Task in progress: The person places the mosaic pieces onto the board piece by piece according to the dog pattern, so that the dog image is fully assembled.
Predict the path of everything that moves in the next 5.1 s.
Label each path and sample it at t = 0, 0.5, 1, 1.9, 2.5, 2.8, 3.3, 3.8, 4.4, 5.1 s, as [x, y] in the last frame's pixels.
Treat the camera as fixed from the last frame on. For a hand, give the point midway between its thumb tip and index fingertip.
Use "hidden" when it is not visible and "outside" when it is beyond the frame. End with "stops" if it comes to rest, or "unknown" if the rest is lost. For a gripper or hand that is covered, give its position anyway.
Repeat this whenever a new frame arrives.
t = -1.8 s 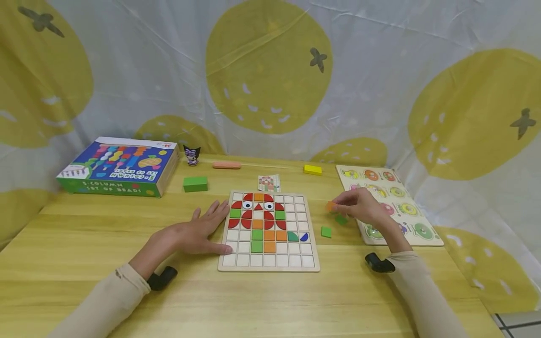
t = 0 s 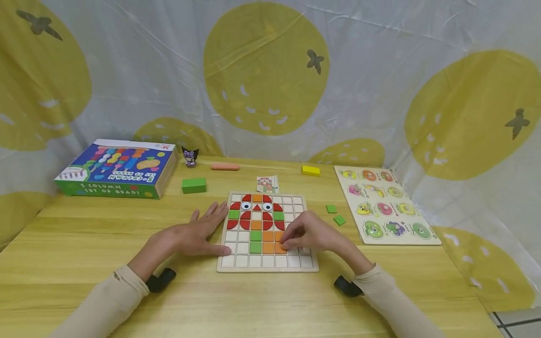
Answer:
green square tile: [331, 208] [331, 208] [331, 210] [330, 213] [312, 224] [297, 242] [293, 248] stops
right hand: [276, 248] [276, 249] [305, 216] [327, 215] [310, 221] [294, 239] [289, 243] [291, 237] [321, 234] [321, 230]

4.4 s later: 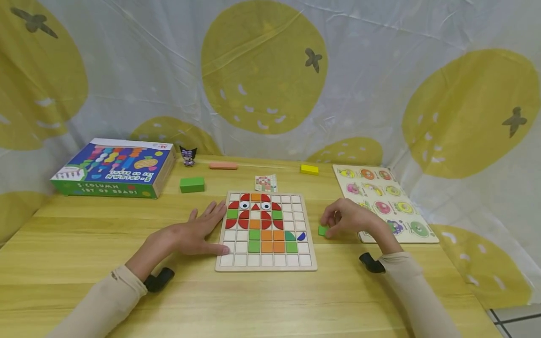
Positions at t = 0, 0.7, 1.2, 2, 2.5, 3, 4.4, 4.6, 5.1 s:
green square tile: [323, 230] [321, 229] [291, 241] [253, 260] stops
right hand: [320, 233] [319, 229] [288, 238] [250, 258] [248, 259] [253, 256] [333, 222] [330, 223] [328, 223]

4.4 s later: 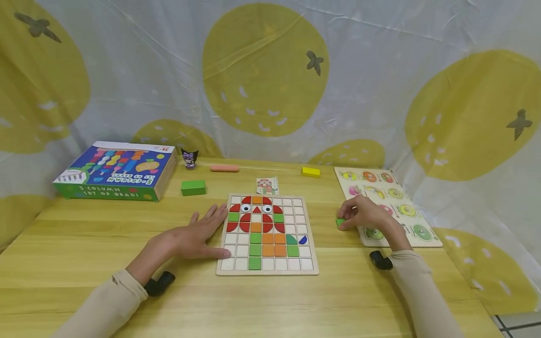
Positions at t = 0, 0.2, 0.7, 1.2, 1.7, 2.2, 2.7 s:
green square tile: [341, 223] [338, 224] [334, 222] [321, 228] [300, 258] [295, 264] hidden
right hand: [335, 225] [332, 226] [330, 226] [315, 230] [295, 255] [290, 262] unknown

